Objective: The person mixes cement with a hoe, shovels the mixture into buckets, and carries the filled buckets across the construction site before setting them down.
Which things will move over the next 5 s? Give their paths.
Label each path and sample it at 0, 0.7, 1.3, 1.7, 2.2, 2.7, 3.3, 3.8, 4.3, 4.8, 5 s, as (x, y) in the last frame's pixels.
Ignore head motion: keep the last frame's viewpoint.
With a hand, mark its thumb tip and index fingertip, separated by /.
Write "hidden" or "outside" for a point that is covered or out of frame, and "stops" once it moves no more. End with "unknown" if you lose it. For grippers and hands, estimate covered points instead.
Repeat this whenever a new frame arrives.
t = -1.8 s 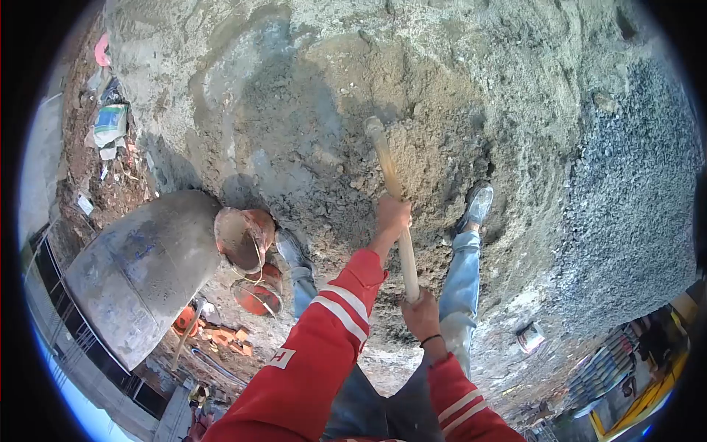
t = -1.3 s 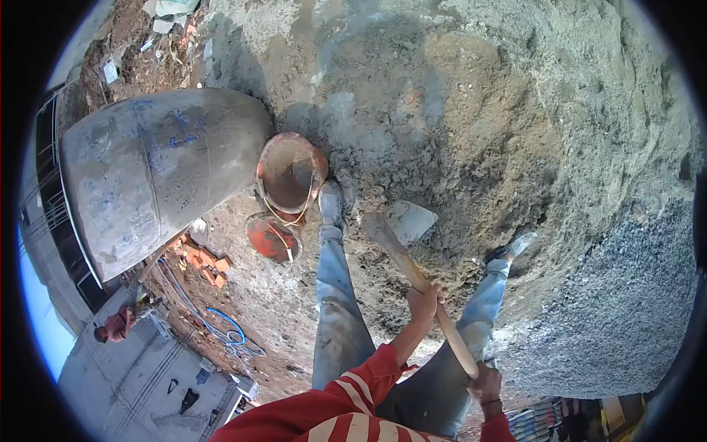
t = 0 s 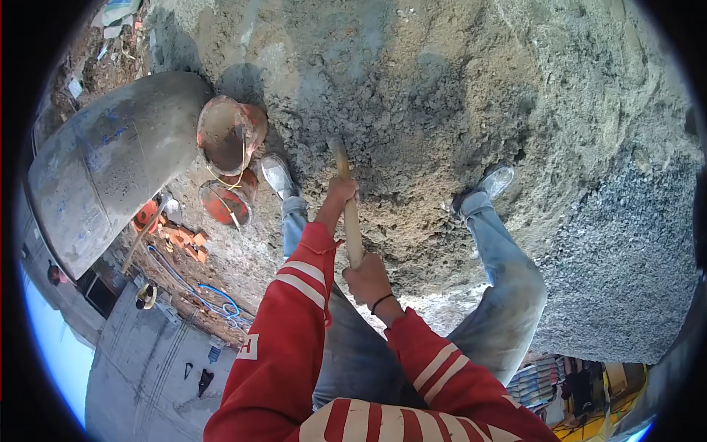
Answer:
wooden-handled hoe: (348, 188) (306, 231) (310, 231) (318, 242) (309, 235) (308, 229) (308, 240) (329, 243) (328, 271) (376, 222) (392, 260)
orange cement-stained bucket: (228, 202) (228, 202) (233, 229) (289, 219) (265, 231) (258, 241) stops
larger pale cement-coated bucket: (230, 135) (230, 135) (230, 135) (230, 135) (230, 135) (230, 135) (225, 189) (242, 192) stops
left hand: (357, 183)/(355, 187) (262, 205)/(295, 198) (227, 244)/(229, 243) (315, 234)/(304, 230) (251, 254)/(246, 255) (233, 209)/(234, 206) (181, 213)/(185, 207) (307, 234)/(297, 226) (343, 273)/(336, 277) (386, 227)/(382, 228) (408, 250)/(406, 253)
right hand: (348, 269)/(356, 268) (328, 279)/(332, 278) (335, 276)/(340, 274) (336, 277)/(340, 275) (332, 281)/(336, 278) (331, 281)/(336, 279) (328, 283)/(333, 280) (342, 303)/(347, 303) (375, 340)/(377, 335) (393, 307)/(395, 304) (392, 338)/(395, 337)

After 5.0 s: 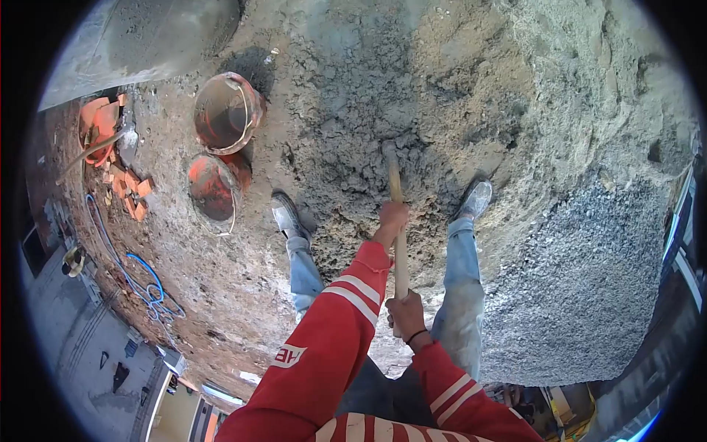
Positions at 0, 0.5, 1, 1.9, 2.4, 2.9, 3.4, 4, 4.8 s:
wooden-handled hoe: (397, 204) (387, 266) (365, 188) (421, 75) (419, 223) (395, 275) (328, 198) (385, 269) (362, 258)
left hand: (407, 206)/(404, 210) (418, 252)/(406, 258) (374, 186)/(365, 185) (543, 93)/(504, 66) (423, 224)/(419, 228) (415, 262)/(407, 268) (340, 200)/(332, 199) (401, 248)/(394, 253) (375, 259)/(371, 261)
right hand: (392, 301)/(394, 301) (478, 327)/(480, 324) (370, 275)/(374, 267) (464, 260)/(474, 253) (410, 310)/(412, 312) (472, 341)/(477, 337) (342, 277)/(346, 267) (467, 340)/(470, 332) (384, 343)/(387, 337)

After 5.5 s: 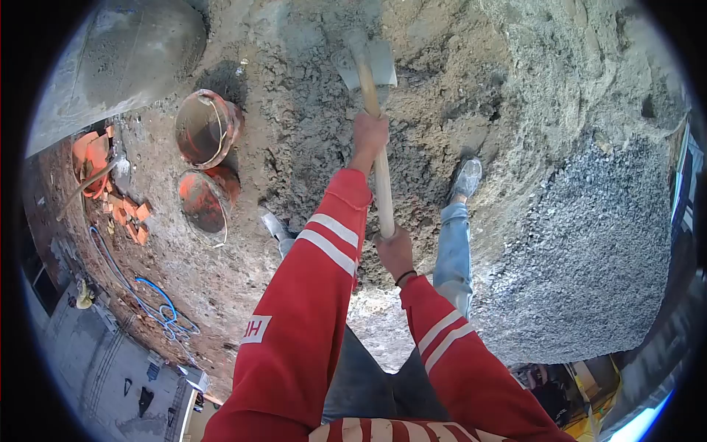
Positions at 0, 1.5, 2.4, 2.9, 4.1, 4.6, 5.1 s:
wooden-handled hoe: (373, 116) (364, 226) (233, 271) (357, 258) (259, 121) (363, 238) (241, 108)
left hand: (381, 112)/(375, 117) (377, 223)/(372, 226) (228, 253)/(232, 258) (366, 253)/(364, 256) (279, 118)/(273, 122) (376, 236)/(371, 238) (258, 102)/(254, 104)
right hand: (377, 230)/(383, 224) (374, 302)/(377, 300) (359, 286)/(354, 276) (410, 338)/(412, 332) (352, 230)/(352, 215) (402, 318)/(404, 311) (317, 208)/(317, 195)

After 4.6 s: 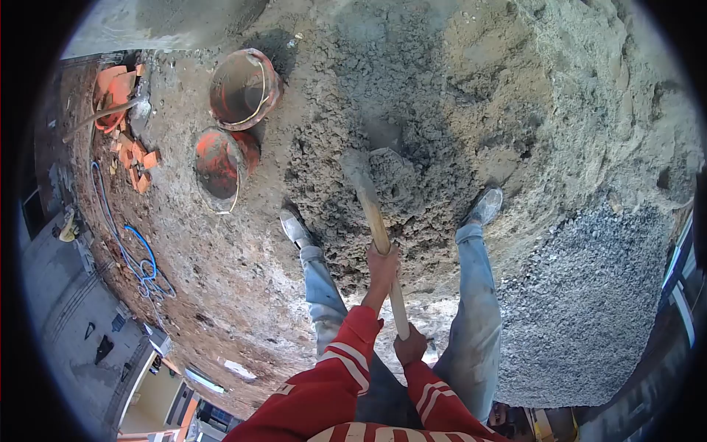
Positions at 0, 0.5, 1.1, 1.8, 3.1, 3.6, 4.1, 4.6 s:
wooden-handled hoe: (381, 241) (306, 72) (356, 285) (384, 253) (366, 259) (360, 226) (306, 267) (194, 241)
left hand: (396, 242)/(391, 242) (328, 71)/(322, 72) (381, 280)/(372, 275) (400, 253)/(399, 259) (376, 255)/(372, 257) (366, 217)/(360, 219) (329, 228)/(329, 230) (195, 208)/(196, 210)
right hand: (400, 329)/(403, 322) (351, 198)/(355, 184) (385, 328)/(388, 326) (387, 332)/(394, 333) (403, 346)/(407, 337) (394, 307)/(399, 297) (287, 346)/(302, 343) (259, 326)/(261, 306)

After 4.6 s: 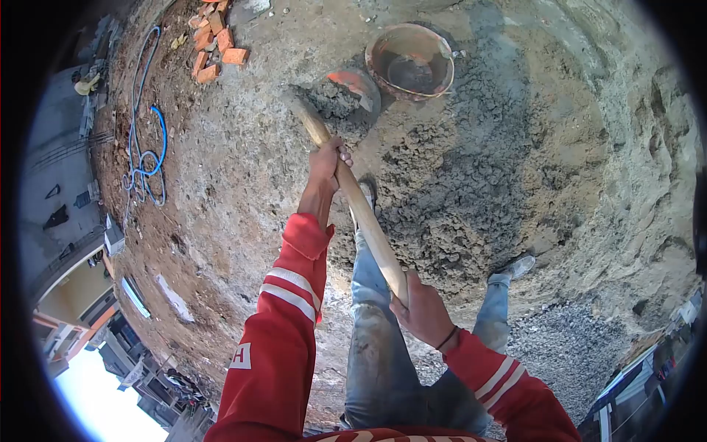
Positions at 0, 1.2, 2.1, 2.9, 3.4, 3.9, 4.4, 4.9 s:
wooden-handled hoe: (342, 171) (478, 260) (357, 164) (441, 273) (442, 246) (420, 120) (515, 122) (469, 268)
left hand: (345, 137)/(344, 139) (481, 263)/(478, 266) (370, 151)/(368, 156) (446, 273)/(444, 275) (447, 200)/(443, 199) (439, 100)/(436, 104) (537, 134)/(531, 132) (477, 280)/(473, 278)
right hand: (394, 296)/(407, 276) (470, 321)/(478, 318) (410, 261)/(418, 254) (441, 329)/(449, 326) (432, 315)/(441, 313) (431, 230)/(442, 220) (489, 234)/(500, 225) (439, 341)/(445, 337)

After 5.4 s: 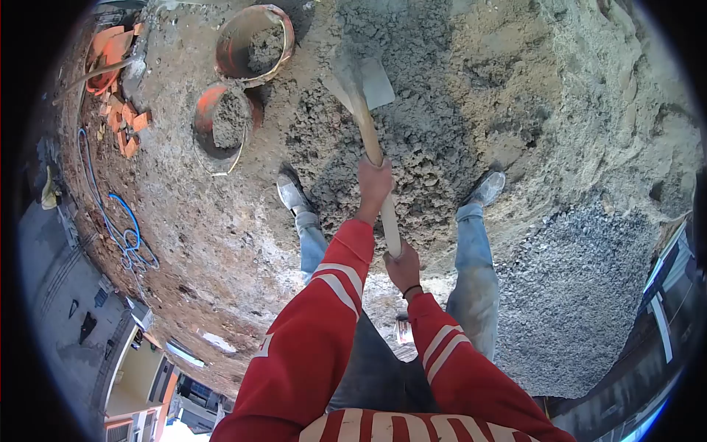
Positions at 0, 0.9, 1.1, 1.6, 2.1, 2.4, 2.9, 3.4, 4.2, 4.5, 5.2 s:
wooden-handled hoe: (373, 152) (371, 197) (370, 233) (333, 213) (292, 219) (336, 221) (316, 193) (342, 209) (334, 143) (402, 220) (256, 168)
left hand: (388, 160)/(382, 164) (382, 195)/(376, 199) (382, 234)/(377, 236) (345, 206)/(344, 211) (306, 209)/(304, 214) (347, 213)/(344, 218) (338, 197)/(335, 202) (358, 207)/(354, 210) (361, 150)/(357, 156) (410, 215)/(411, 220) (272, 117)/(272, 121)
right hand: (385, 253)/(392, 239) (384, 287)/(387, 283) (393, 317)/(397, 312) (395, 284)/(396, 276) (378, 261)/(377, 250) (397, 285)/(399, 275) (387, 276)/(389, 269) (393, 290)/(394, 283) (392, 257)/(397, 247) (412, 295)/(419, 291) (299, 324)/(310, 308)

